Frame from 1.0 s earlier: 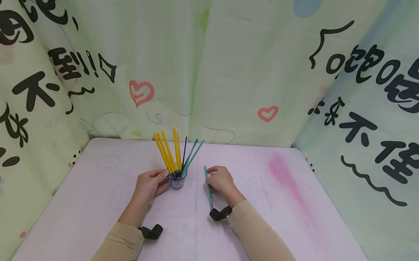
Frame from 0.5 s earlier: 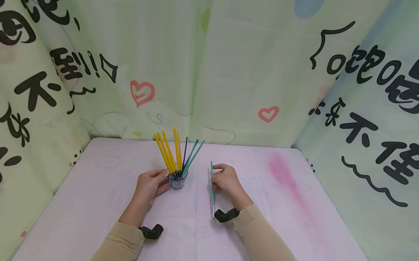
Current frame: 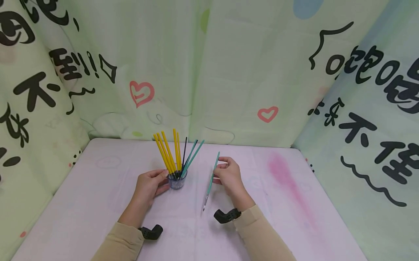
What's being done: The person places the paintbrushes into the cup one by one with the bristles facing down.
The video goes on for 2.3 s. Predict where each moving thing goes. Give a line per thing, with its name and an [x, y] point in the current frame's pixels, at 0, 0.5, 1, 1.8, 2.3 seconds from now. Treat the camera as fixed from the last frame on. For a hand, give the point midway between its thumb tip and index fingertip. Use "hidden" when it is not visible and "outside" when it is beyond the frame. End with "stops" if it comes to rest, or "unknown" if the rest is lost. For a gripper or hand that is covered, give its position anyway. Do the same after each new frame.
teal paintbrush: [211, 182] [208, 170] [205, 158] [195, 162] [194, 165]
right hand: [221, 163] [224, 155] [222, 147] [208, 152] [203, 161]

